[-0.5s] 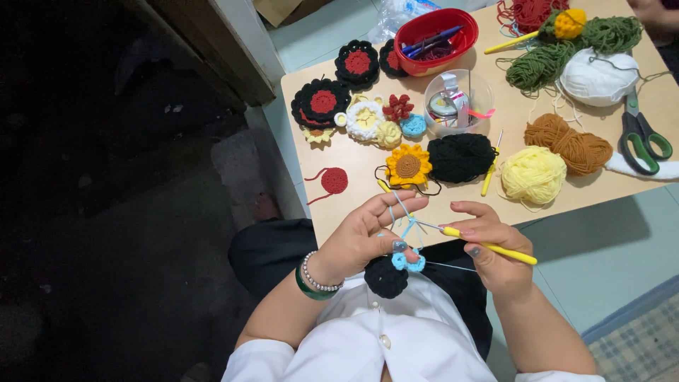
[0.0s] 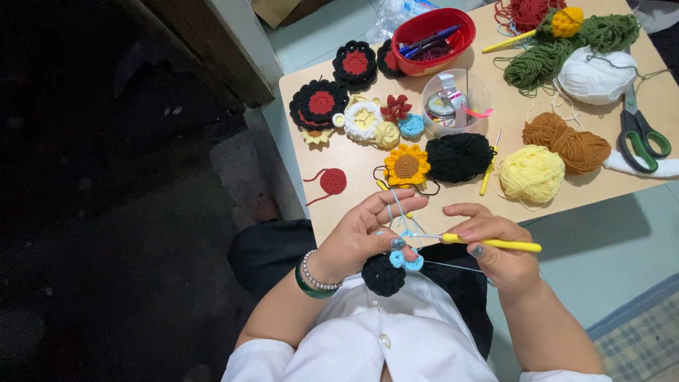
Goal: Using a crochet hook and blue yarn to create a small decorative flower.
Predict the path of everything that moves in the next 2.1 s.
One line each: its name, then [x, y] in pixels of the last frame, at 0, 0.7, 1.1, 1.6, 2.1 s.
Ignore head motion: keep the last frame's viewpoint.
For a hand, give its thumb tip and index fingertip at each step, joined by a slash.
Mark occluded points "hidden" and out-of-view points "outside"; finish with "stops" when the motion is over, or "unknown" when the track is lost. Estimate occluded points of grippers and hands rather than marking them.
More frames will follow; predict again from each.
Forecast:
yellow crochet hook: [484, 242] [471, 238] [466, 240] [467, 239] [456, 241]
black and blue crochet flower: [388, 271] [404, 275] [403, 270] [404, 269] [413, 263]
left hand: [402, 245]/[411, 191] [415, 248]/[414, 185] [412, 242]/[405, 178] [412, 240]/[395, 174] [408, 237]/[378, 188]
right hand: [470, 244]/[463, 239] [463, 230]/[453, 230] [456, 232]/[445, 235] [462, 230]/[448, 233] [454, 240]/[447, 229]

